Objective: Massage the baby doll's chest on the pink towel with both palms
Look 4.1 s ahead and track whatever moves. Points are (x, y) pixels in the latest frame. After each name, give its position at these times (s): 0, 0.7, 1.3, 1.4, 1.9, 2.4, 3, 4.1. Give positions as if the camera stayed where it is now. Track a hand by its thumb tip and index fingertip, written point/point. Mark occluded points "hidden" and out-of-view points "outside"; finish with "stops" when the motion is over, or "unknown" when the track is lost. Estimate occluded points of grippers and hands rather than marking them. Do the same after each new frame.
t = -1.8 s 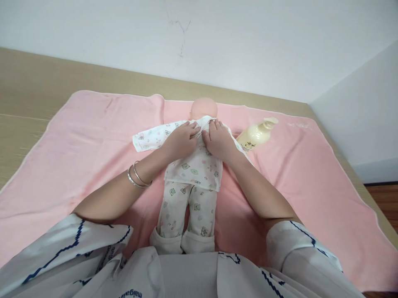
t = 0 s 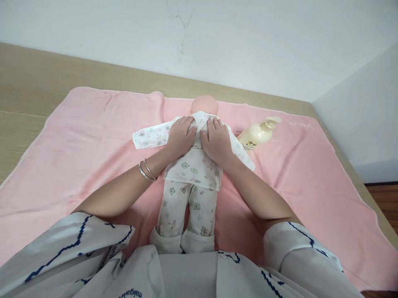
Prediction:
left hand: (193, 124)/(196, 121) (193, 126)/(196, 121) (194, 129)/(198, 130) (192, 127)/(195, 131) (195, 134)/(200, 129) (193, 129)/(197, 131) (198, 134)/(201, 126) (195, 127)/(197, 118)
right hand: (204, 129)/(208, 118) (204, 130)/(208, 119) (199, 138)/(204, 124) (198, 142)/(201, 127) (204, 132)/(207, 120) (200, 141)/(202, 126) (204, 129)/(207, 119) (202, 131)/(206, 117)

